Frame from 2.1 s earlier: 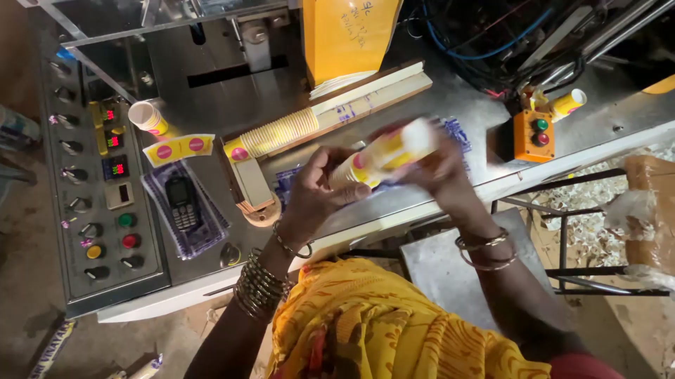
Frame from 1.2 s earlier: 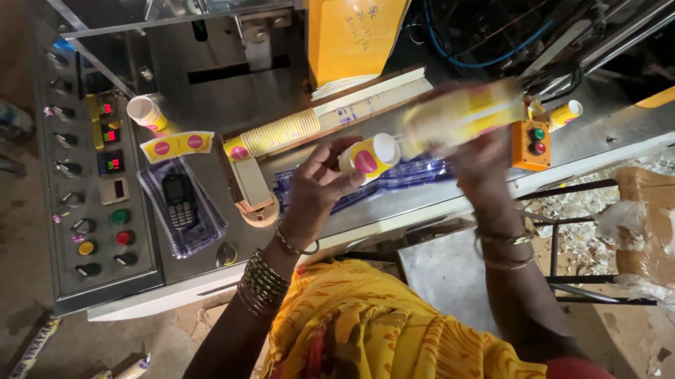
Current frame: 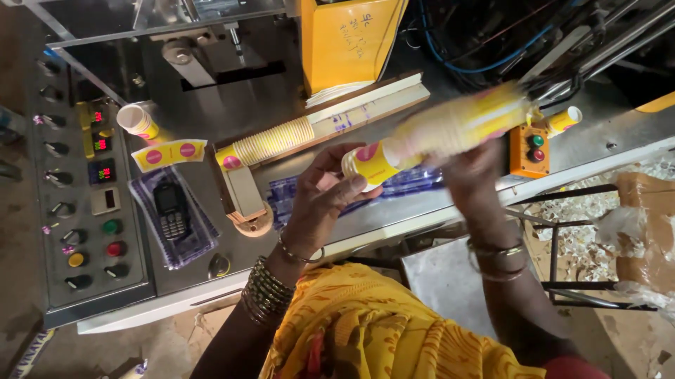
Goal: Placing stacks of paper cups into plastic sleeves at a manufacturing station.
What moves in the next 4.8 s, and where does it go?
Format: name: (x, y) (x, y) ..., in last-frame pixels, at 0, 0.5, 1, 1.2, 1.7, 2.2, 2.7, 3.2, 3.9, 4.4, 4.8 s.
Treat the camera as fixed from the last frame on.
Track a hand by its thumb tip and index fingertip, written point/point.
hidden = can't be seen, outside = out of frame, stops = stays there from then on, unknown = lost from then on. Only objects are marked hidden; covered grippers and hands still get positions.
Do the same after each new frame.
short stack of yellow paper cups: (462, 122) (527, 107) (460, 130) (483, 125) (526, 103) (417, 148) (441, 129) (421, 141) (323, 125) hidden hidden
few nested yellow paper cups: (369, 165) (381, 160) (392, 159) (390, 156) hidden hidden hidden hidden hidden hidden hidden
single yellow paper cup: hidden hidden hidden hidden hidden hidden hidden hidden (312, 192) (312, 177) (392, 132)
long stack of yellow paper cups: (265, 144) (265, 144) (265, 144) (265, 144) (265, 144) (265, 144) (265, 144) (265, 144) (265, 144) (287, 137) (291, 137)
left hand: (359, 181)/(363, 149) (369, 178)/(367, 147) (378, 171)/(386, 161) (377, 172)/(384, 175) (375, 172)/(380, 175) (363, 175)/(359, 176) (361, 166)/(368, 170) (357, 170)/(363, 174) (296, 200)/(306, 201) (298, 185)/(310, 186) (344, 191)/(347, 185)
right hand: (410, 176)/(444, 111) (489, 132)/(490, 110) (418, 169)/(426, 129) (427, 156)/(440, 127) (487, 132)/(498, 107) (386, 180)/(398, 138) (408, 154)/(412, 135) (393, 172)/(407, 134) (366, 127)/(349, 104) (339, 133)/(338, 97) (386, 146)/(394, 119)

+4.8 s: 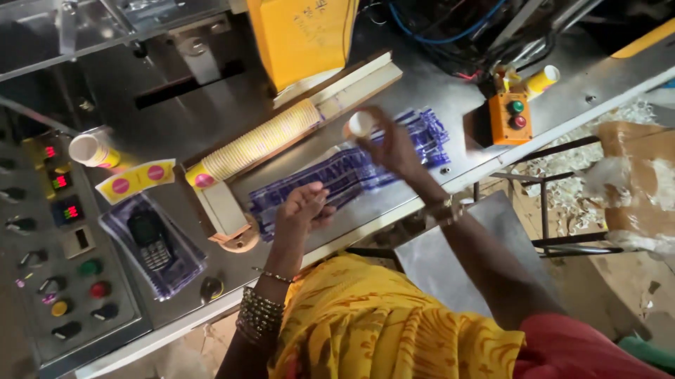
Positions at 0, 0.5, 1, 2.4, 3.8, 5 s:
single yellow paper cup: (360, 125) (377, 111) (376, 113) (326, 101) (346, 95) (346, 95)
left hand: (319, 196)/(322, 188) (314, 203)/(322, 201) (312, 205)/(319, 202) (302, 211)/(308, 208) (300, 192)/(280, 178) (310, 180)/(302, 185)
right hand: (356, 140)/(360, 112) (376, 119)/(377, 105) (371, 122)/(378, 105) (324, 102)/(321, 85) (374, 121)/(380, 108) (343, 165)/(342, 154)

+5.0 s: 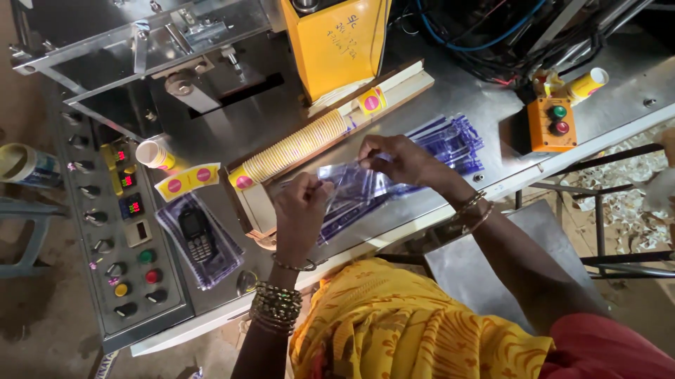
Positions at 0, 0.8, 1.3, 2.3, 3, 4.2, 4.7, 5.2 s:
clear plastic sleeve with blue print: (353, 184) (336, 176) (304, 147) (339, 216) (337, 227) (344, 216) (339, 216) (341, 194)
left hand: (330, 185)/(323, 190) (253, 179)/(258, 191) (203, 195)/(217, 207) (326, 227)/(317, 248) (344, 224)/(327, 243) (312, 197)/(314, 193) (320, 199)/(314, 183) (345, 206)/(350, 207)
right hand: (362, 170)/(361, 160) (420, 140)/(419, 138) (431, 111)/(447, 113) (343, 191)/(340, 176) (343, 203)/(332, 192) (348, 176)/(352, 180) (347, 176)/(340, 169) (350, 144)/(354, 151)

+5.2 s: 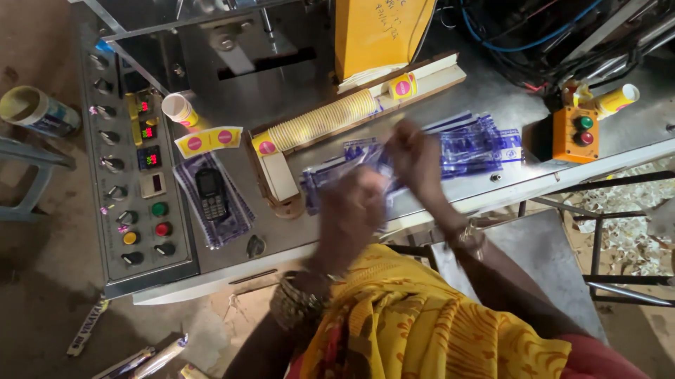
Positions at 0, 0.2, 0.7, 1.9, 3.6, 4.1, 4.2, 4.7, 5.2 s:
long stack of yellow paper cups: (314, 123) (314, 123) (314, 123) (299, 133) (213, 275) (278, 260) (282, 249) (117, 367) (128, 336)
clear plastic sleeve with blue print: (374, 174) (318, 143) (351, 179) (287, 210) (143, 196) (275, 243) (281, 235) (120, 340) (105, 321)
left hand: (380, 182)/(385, 184) (354, 164)/(351, 152) (356, 187)/(358, 178) (231, 182)/(229, 185) (213, 249)/(200, 205) (245, 308)/(246, 272) (223, 285)/(232, 260) outside/(47, 357) outside
right hand: (390, 129)/(392, 136) (380, 149)/(381, 146) (349, 180)/(348, 158) (334, 141)/(340, 106) unknown

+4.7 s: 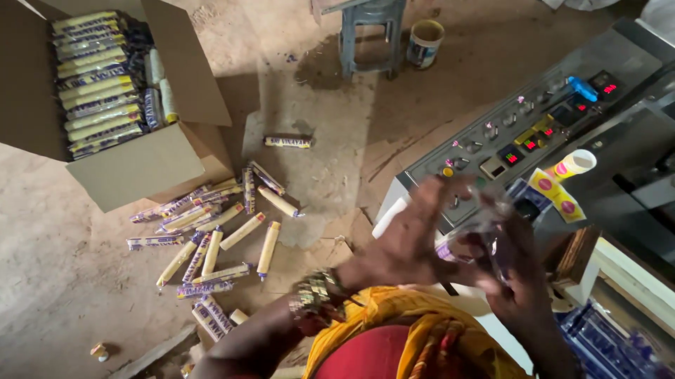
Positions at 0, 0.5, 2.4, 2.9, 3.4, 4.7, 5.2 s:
single yellow paper cup: outside outside outside outside outside (559, 227) (559, 227)
long stack of yellow paper cups: (487, 247) (475, 231) hidden hidden hidden hidden hidden
clear plastic sleeve with blue print: (477, 230) (459, 204) hidden hidden hidden hidden hidden
left hand: (484, 280)/(482, 202) (413, 197)/(424, 190) unknown
right hand: (481, 254)/(483, 220) (479, 215)/(469, 203) (397, 232)/(406, 226) (504, 266)/(508, 262) outside outside outside

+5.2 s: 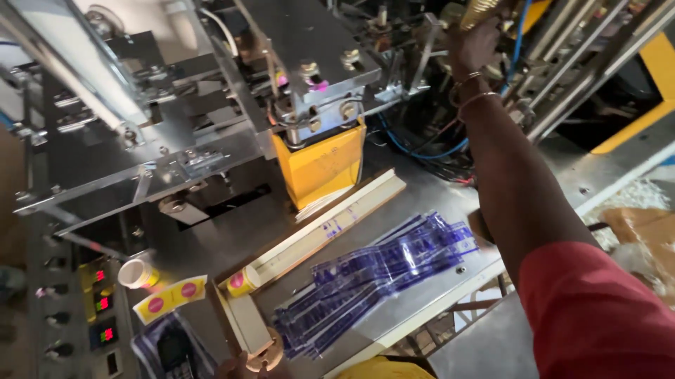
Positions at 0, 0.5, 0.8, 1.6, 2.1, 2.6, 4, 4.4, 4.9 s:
long stack of yellow paper cups: (480, 11) (453, 46) (430, 74) outside outside outside outside outside outside
right hand: (439, 25)/(493, 3) (411, 73)/(432, 49) (392, 157)/(388, 127) (208, 348)/(195, 335) outside outside outside outside outside

